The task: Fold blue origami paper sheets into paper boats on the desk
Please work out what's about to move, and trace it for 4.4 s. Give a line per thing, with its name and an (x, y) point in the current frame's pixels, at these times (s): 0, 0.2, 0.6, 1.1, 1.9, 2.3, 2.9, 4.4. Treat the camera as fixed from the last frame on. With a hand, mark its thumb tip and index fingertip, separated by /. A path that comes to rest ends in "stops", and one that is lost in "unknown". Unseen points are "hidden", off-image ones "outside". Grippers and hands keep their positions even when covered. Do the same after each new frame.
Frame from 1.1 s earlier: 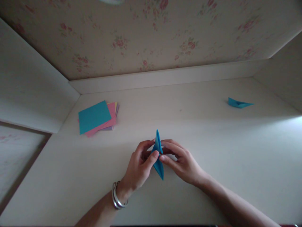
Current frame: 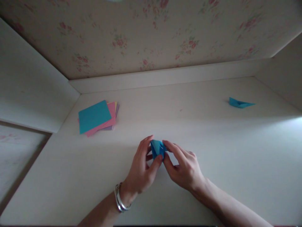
folded blue origami paper: (158, 149) (160, 153) (156, 159) (159, 165) (164, 161) (158, 160) (160, 158) (166, 161)
left hand: (161, 156)/(154, 138) (161, 161)/(159, 142) (147, 147)/(156, 145) (154, 148)/(153, 145) (155, 147)/(154, 147) (153, 146)/(150, 144) (160, 150)/(159, 151) (162, 156)/(160, 162)
right hand: (167, 153)/(161, 144) (167, 154)/(159, 147) (168, 156)/(159, 154) (167, 154)/(159, 151) (164, 163)/(158, 144) (164, 150)/(158, 147) (164, 147)/(161, 146) (164, 147)/(162, 153)

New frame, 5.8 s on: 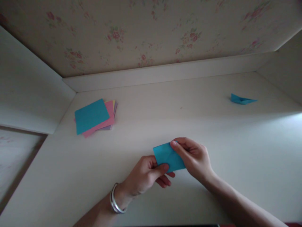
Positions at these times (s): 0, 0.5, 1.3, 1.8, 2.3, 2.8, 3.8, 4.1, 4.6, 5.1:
folded blue origami paper: (169, 157) (165, 153) (165, 155) (169, 176) (176, 177) (163, 148) (162, 147) (164, 147) (165, 150) (162, 148)
left hand: (171, 164)/(173, 172) (159, 151)/(159, 162) (155, 147)/(160, 151) (154, 153)/(158, 145) (160, 157)/(161, 159) (150, 145)/(151, 149) (161, 153)/(159, 151) (160, 152)/(162, 152) (160, 154)/(162, 146) (157, 156)/(158, 164)
right hand: (171, 142)/(170, 147) (170, 141)/(173, 150) (169, 144)/(170, 157) (168, 157)/(166, 165) (168, 146)/(166, 150) (184, 138)/(168, 131) (164, 154)/(164, 153) (165, 150)/(168, 156) (171, 139)/(171, 148) (175, 146)/(168, 147)

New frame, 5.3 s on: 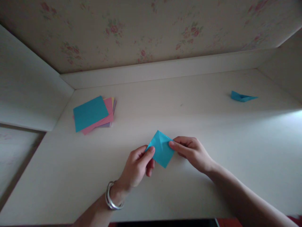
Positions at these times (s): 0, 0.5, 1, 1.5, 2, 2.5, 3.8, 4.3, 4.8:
left hand: (155, 147)/(153, 164) (162, 160)/(158, 139) (162, 158)/(163, 147) (155, 151)/(160, 154) (157, 150)/(162, 148) (153, 143)/(156, 151) (149, 144)/(152, 140) (156, 152)/(155, 141) (154, 152)/(158, 147)
right hand: (169, 143)/(176, 154) (171, 138)/(177, 151) (173, 142)/(164, 134) (170, 146)/(166, 150) (171, 148)/(165, 149) (169, 167)/(166, 139) (169, 155)/(165, 135) (168, 156)/(165, 138) (168, 151)/(165, 152)

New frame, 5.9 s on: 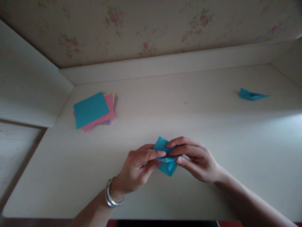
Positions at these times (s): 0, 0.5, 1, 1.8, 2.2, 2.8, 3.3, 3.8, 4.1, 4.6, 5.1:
left hand: (161, 163)/(168, 156) (157, 150)/(157, 142) (160, 149)/(158, 139) (159, 149)/(159, 145) (159, 150)/(159, 146) (156, 147)/(157, 144) (157, 146)/(155, 142) (159, 153)/(159, 152) (161, 156)/(161, 152) (161, 154)/(159, 150) (161, 153)/(159, 151)
right hand: (175, 159)/(169, 157) (171, 148)/(170, 153) (170, 145)/(167, 144) (167, 148)/(164, 143) (166, 149)/(166, 138) (166, 141)/(164, 139) (169, 139)/(166, 138) (170, 142)/(168, 138) (170, 146)/(168, 140) (173, 141)/(172, 141) (172, 141)/(169, 140)

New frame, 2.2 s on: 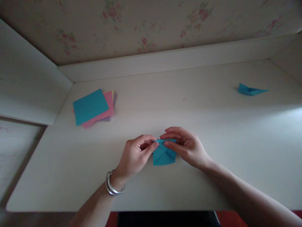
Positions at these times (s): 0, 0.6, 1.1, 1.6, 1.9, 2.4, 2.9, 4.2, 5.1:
folded blue origami paper: (164, 152) (164, 151) (165, 149) (169, 148) (171, 152) (171, 150) (170, 150) (168, 144) (163, 134)
left hand: (158, 144)/(158, 141) (156, 142)/(156, 139) (156, 141)/(155, 137) (159, 148)/(158, 146) (160, 150)/(160, 146) (160, 148)/(159, 144) (160, 147)/(159, 145) (155, 143)/(155, 138) (152, 138)/(149, 133)
right hand: (165, 143)/(165, 132) (165, 136)/(163, 134) (168, 134)/(165, 133) (169, 136)/(167, 132) (169, 140)/(167, 134) (172, 135)/(171, 135) (171, 135)/(168, 134) (164, 143)/(162, 136) (163, 146)/(164, 134)

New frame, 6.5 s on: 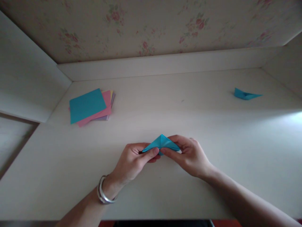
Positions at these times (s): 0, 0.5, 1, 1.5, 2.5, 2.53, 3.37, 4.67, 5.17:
folded blue origami paper: (161, 144) (160, 142) (163, 148) (166, 156) (165, 142) (165, 142) (172, 158) (162, 144) (162, 143)
left hand: (160, 149)/(161, 153) (155, 146)/(157, 146) (161, 160)/(163, 145) (163, 170)/(166, 154) (151, 153)/(157, 148) (150, 153)/(156, 147) (155, 167)/(156, 163) (157, 151)/(158, 137) (161, 157)/(161, 140)
right hand: (162, 149)/(161, 147) (165, 143)/(162, 143) (167, 157)/(163, 147) (170, 163)/(164, 153) (178, 147)/(176, 144) (178, 147)/(176, 144) (183, 173)/(178, 167) (164, 149)/(171, 153) (165, 150)/(169, 153)

